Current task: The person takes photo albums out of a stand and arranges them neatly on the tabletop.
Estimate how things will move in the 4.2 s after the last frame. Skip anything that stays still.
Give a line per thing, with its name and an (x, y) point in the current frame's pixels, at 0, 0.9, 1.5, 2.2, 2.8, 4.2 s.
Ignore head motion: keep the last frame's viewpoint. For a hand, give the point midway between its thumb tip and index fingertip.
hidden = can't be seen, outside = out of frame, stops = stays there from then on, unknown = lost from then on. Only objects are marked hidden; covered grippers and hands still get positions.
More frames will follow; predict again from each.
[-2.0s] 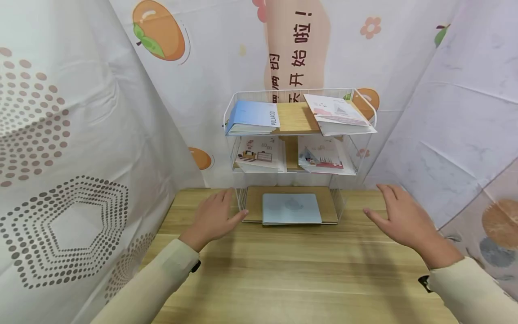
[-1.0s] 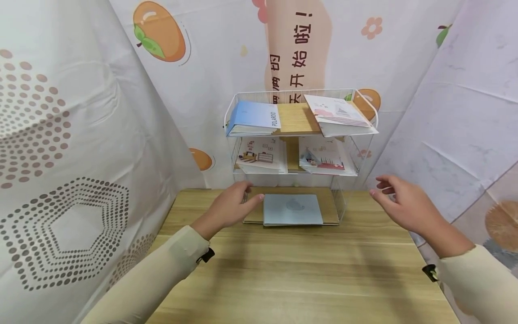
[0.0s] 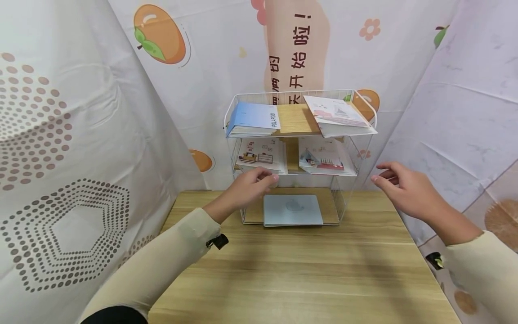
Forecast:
left hand: (275, 177) (292, 157) (302, 147) (317, 140) (325, 131) (326, 129)
right hand: (376, 173) (375, 160) (379, 146) (377, 136) (374, 132) (366, 133)

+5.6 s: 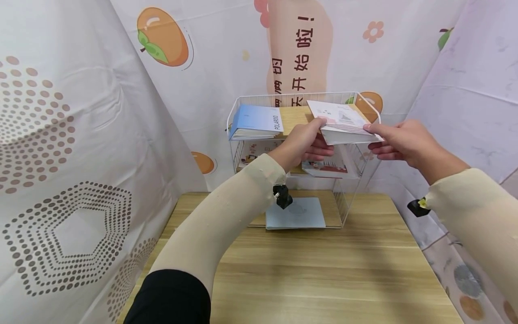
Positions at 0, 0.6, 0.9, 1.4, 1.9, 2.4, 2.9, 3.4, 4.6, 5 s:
white and pink illustrated photo album: (342, 119) (342, 120) (342, 121) (343, 121) (344, 123) (346, 125) (350, 128) (356, 130) (361, 154) (364, 165)
left hand: (328, 128) (329, 130) (329, 131) (328, 129) (329, 130) (330, 134) (333, 138) (339, 141) (344, 169) (349, 181)
right hand: (369, 132) (368, 134) (370, 134) (368, 131) (369, 134) (372, 138) (377, 144) (384, 149) (391, 175) (394, 187)

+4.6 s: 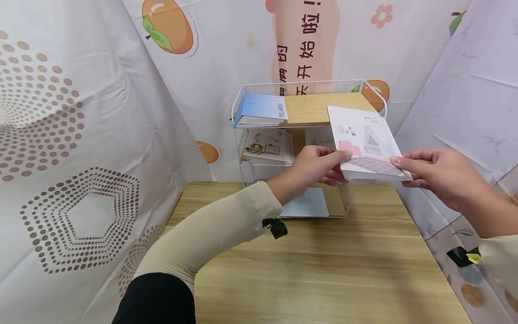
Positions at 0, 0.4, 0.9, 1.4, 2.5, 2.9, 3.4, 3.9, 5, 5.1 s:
white and pink illustrated photo album: (367, 141) (369, 153) (372, 167) (371, 182) (378, 203) (383, 210) (384, 222) (387, 229) (392, 242) (393, 242)
left hand: (348, 157) (353, 170) (357, 186) (356, 200) (363, 220) (369, 228) (371, 238) (374, 246) (381, 259) (381, 258)
right hand: (396, 164) (399, 176) (401, 192) (401, 205) (405, 222) (412, 231) (412, 242) (416, 248) (417, 260) (418, 259)

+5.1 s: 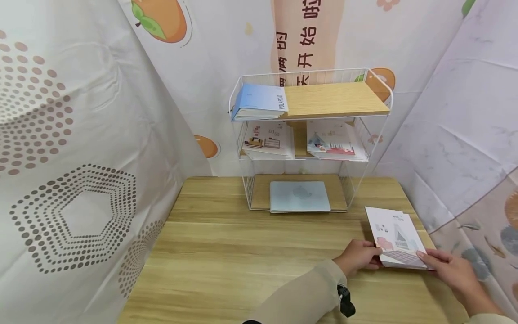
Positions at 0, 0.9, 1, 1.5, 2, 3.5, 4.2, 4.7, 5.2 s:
white and pink illustrated photo album: (397, 238) (400, 240) (400, 241) (398, 243) (398, 243) (398, 250) stops
left hand: (385, 254) (386, 256) (387, 257) (389, 265) (390, 266) (371, 260) (346, 244) (323, 234) (307, 223)
right hand: (422, 255) (427, 257) (426, 258) (425, 261) (426, 263) (430, 258) (407, 240) (392, 229) (376, 221)

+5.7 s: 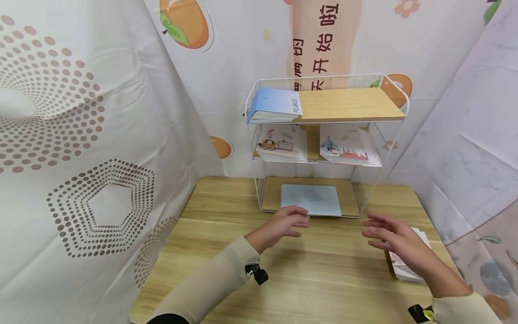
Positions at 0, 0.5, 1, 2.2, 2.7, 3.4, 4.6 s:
left hand: (308, 217) (293, 201) (289, 192) (276, 162) (264, 146) (252, 127) (248, 117)
right hand: (371, 223) (363, 211) (359, 202) (342, 176) (335, 156) (318, 136) (302, 116)

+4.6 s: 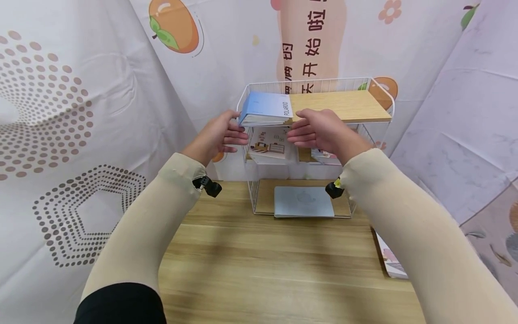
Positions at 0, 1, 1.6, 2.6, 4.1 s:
blue Polaroid photo album: (266, 106) (267, 108) (268, 112) (268, 113) (269, 120)
right hand: (292, 118) (285, 120) (286, 126) (284, 119) (281, 128)

